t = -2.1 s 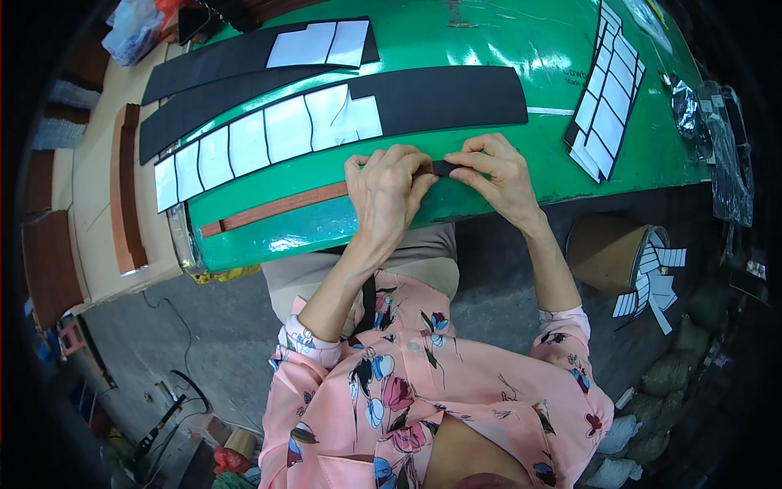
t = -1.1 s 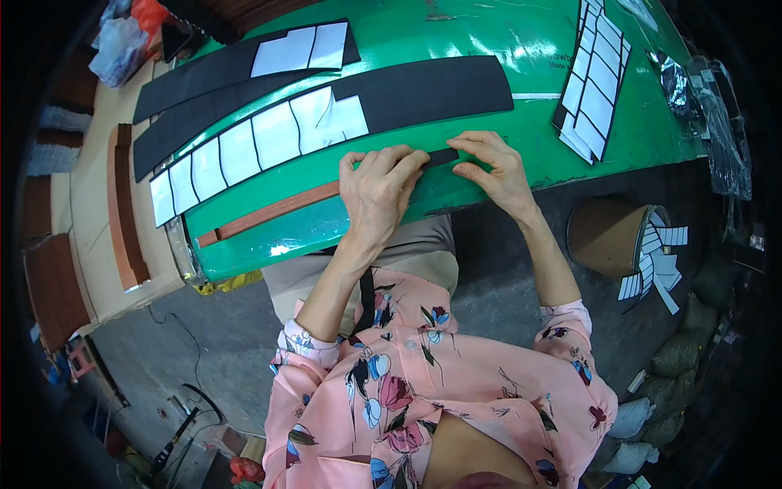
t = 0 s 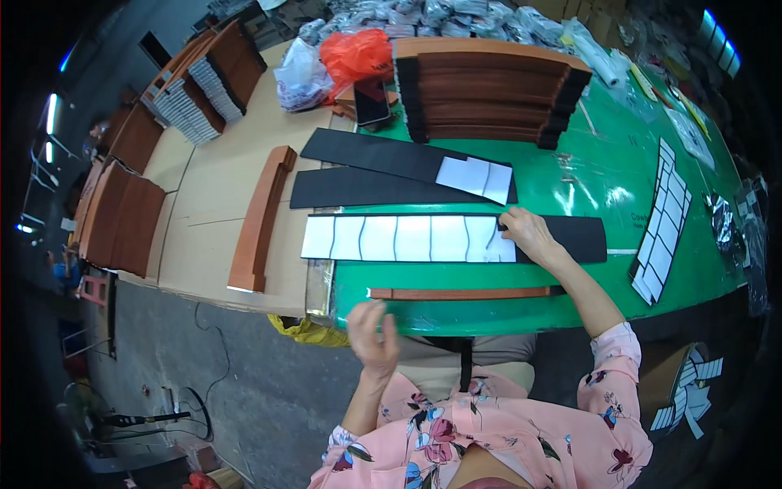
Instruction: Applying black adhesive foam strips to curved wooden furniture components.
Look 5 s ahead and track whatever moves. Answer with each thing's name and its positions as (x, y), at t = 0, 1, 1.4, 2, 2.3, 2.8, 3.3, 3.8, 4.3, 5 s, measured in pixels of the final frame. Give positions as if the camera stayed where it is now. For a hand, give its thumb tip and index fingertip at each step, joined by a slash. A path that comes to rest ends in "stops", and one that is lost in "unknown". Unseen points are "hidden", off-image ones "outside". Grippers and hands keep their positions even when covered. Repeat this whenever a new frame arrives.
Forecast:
curved wooden rail: (470, 293) (469, 287) (476, 295) (502, 291) (501, 291) (498, 291) (493, 292) (509, 289) (509, 291) (502, 292)
small black foam pad: (557, 290) (564, 282) (565, 289) (595, 280) (598, 278) (599, 278) (598, 279) (597, 276) (592, 280) (582, 285)
small black foam pad: hidden (504, 210) (520, 230) (429, 296) (422, 295) (421, 295) (418, 296) (424, 293) (427, 299) (417, 293)
left hand: (387, 316)/(382, 305) (383, 302)/(366, 279) (388, 303)/(383, 286) (422, 307)/(416, 286) stops
right hand: (507, 235)/(506, 225) (516, 206)/(510, 204) (524, 226)/(515, 223) (435, 303)/(434, 289) (430, 303)/(426, 289) (429, 302)/(424, 287) (428, 302)/(423, 288) (446, 296)/(441, 277) (450, 311)/(435, 296) (595, 283)/(592, 274)

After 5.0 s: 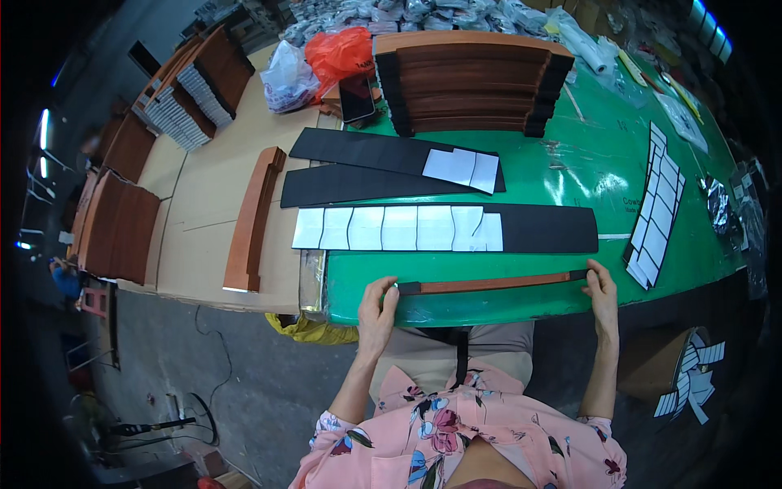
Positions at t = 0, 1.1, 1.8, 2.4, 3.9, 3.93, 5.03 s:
curved wooden rail: (495, 284) (476, 27) (470, 31) stops
curved wooden rail: (249, 218) (249, 218) (249, 218) (286, 216) (478, 275) stops
small black foam pad: (578, 275) (568, 52) hidden hidden hidden hidden hidden
small black foam pad: (409, 289) (382, 52) hidden hidden hidden hidden hidden
left hand: (393, 290)/(393, 279) (375, 44)/(372, 37) (273, 247)/(255, 228) (260, 282)/(253, 268) (413, 290)/(407, 275) (414, 291)/(408, 277) (412, 285)/(407, 273)
right hand: (589, 272)/(586, 263) (580, 53)/(578, 40) (614, 196)/(610, 189) (516, 244)/(504, 239) (490, 281)/(486, 266) stops

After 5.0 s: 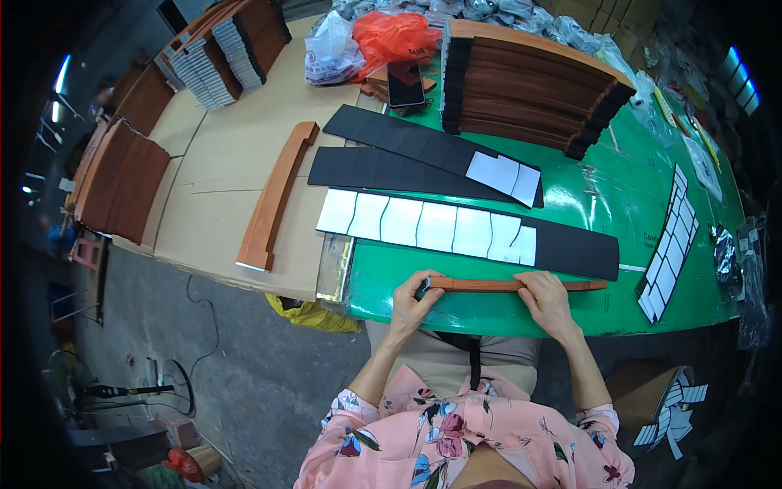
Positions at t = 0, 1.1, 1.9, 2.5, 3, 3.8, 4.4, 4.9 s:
curved wooden rail: (511, 286) (502, 288) (510, 292) (510, 288) (524, 288) stops
small black foam pad: hidden hidden (525, 221) (498, 257) (445, 286) stops
right hand: (521, 292)/(520, 278) (548, 256)/(546, 245) (533, 230)/(531, 225) (502, 259)/(494, 251) (450, 293)/(449, 278) (449, 293)/(448, 277) (456, 301)/(454, 286) (453, 293)/(454, 279)

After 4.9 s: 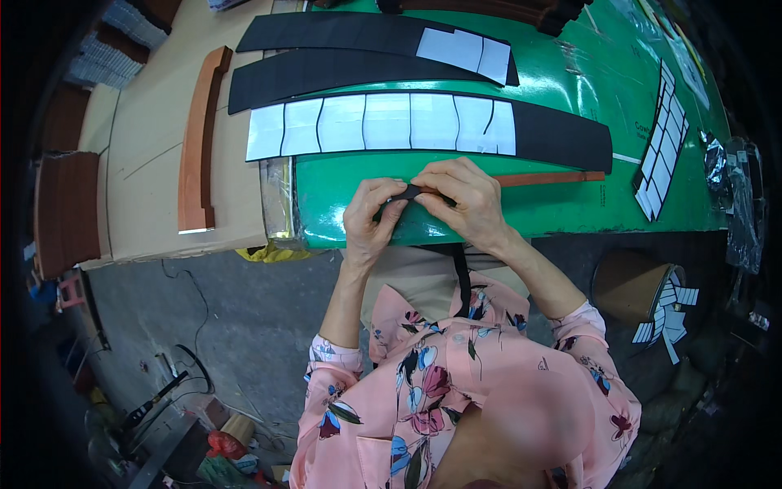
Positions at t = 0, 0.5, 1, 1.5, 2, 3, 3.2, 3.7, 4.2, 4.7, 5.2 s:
curved wooden rail: (513, 180) (512, 180) (515, 180) (520, 179) (518, 181) (494, 187) (491, 190) (491, 190) (491, 190) (491, 190) (478, 181)
small black foam pad: (412, 192) (410, 193) (411, 194) (417, 192) (419, 196) (408, 196) (407, 195) (405, 194) (405, 194) (405, 194) (395, 197)
small black foam pad: hidden hidden hidden hidden hidden hidden hidden hidden hidden (553, 78) (610, 159)
left hand: (404, 200)/(401, 185) (405, 201)/(402, 186) (408, 201)/(404, 185) (408, 201)/(409, 185) (409, 201)/(411, 190) (396, 195)/(400, 177) (435, 202)/(446, 185) (411, 100)/(415, 81) (420, 77)/(418, 59) (407, 50)/(409, 25) (567, 191)/(575, 168)
right hand: (423, 198)/(422, 181) (424, 198)/(424, 185) (425, 200)/(426, 186) (428, 200)/(427, 182) (431, 205)/(430, 191) (536, 106)/(532, 102) (485, 65)/(481, 58) (444, 42)/(442, 39) (443, 31)/(443, 30) (559, 77)/(544, 76) (613, 163)/(603, 152)

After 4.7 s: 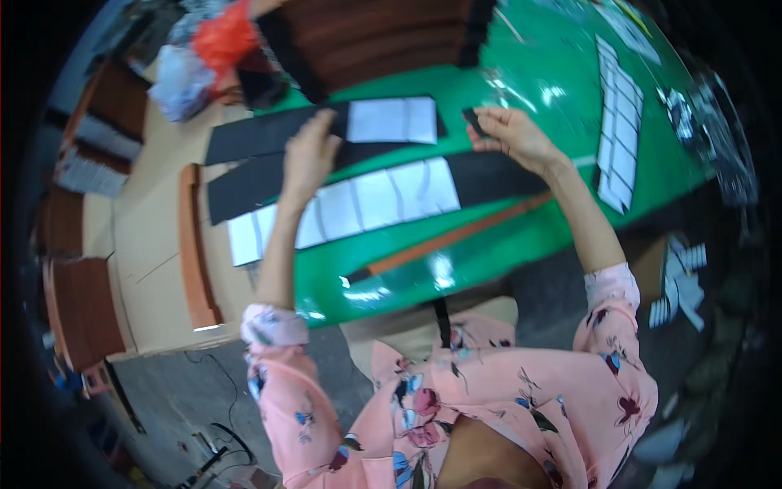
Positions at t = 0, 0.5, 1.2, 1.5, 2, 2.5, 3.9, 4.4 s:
curved wooden rail: (457, 235) (438, 236) (419, 247) (417, 248) (416, 247) (417, 247) (424, 241) (426, 246)
small black foam pad: (358, 276) (351, 280) (329, 277) (328, 278) (324, 277) (326, 282) (329, 276) (336, 280)
small black foam pad: (473, 121) (555, 175) (518, 221) (514, 222) (513, 221) (511, 222) (515, 210) (519, 224)
left hand: (337, 141)/(333, 116) (516, 224)/(518, 200) (507, 232)/(502, 220) (508, 232)/(502, 220) (508, 231)/(502, 218) (511, 231)/(504, 217) (505, 236)/(514, 216) (327, 283)/(320, 277)
right hand: (477, 119)/(465, 121) (558, 178)/(547, 170) (526, 225)/(526, 211) (524, 224)/(523, 212) unknown

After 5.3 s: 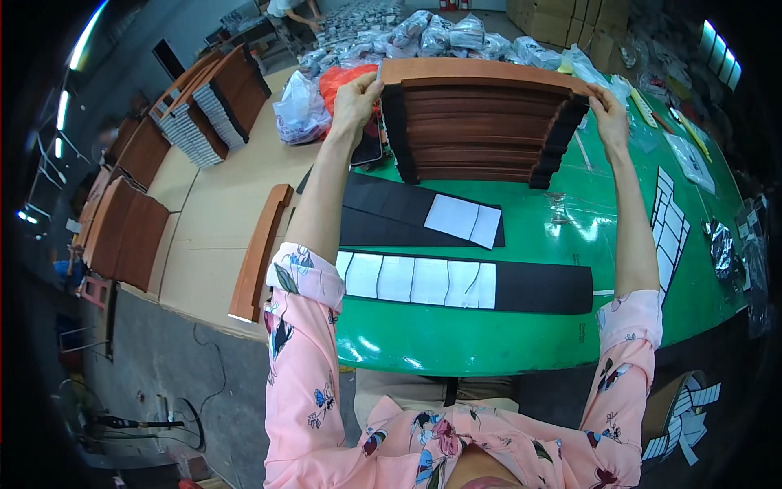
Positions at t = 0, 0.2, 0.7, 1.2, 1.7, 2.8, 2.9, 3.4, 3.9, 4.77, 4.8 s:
curved wooden rail: (482, 82) (482, 82) (482, 82) (482, 82) (482, 83) (429, 322) (433, 339) (453, 355) (484, 357) (458, 366) (458, 365)
curved wooden rail: (486, 71) (483, 76) (478, 128) (450, 323) (448, 308) stops
small black foam pad: hidden hidden hidden hidden hidden hidden hidden hidden (539, 350) (510, 362) (510, 362)
small black foam pad: hidden hidden hidden hidden hidden (380, 304) (388, 319) (406, 344) (404, 345) (410, 363) (410, 363)
left hand: (380, 82)/(382, 74) (379, 86)/(384, 82) (348, 176)/(341, 149) (359, 348)/(355, 329) (399, 225)/(401, 207) (371, 318)/(353, 291) (376, 333)/(362, 309) (395, 355)/(391, 340) (403, 353)/(394, 337) (409, 370)/(400, 356) (409, 371)/(401, 356)
right hand: (589, 97)/(588, 83) (582, 97)/(581, 85) (613, 168)/(615, 151) (545, 326)/(545, 316) (492, 130)/(487, 105) (453, 332)/(443, 309) (456, 350)/(445, 326) (464, 361)/(461, 344) (411, 355)/(410, 339) (410, 369)/(405, 358) (410, 369)/(405, 358)

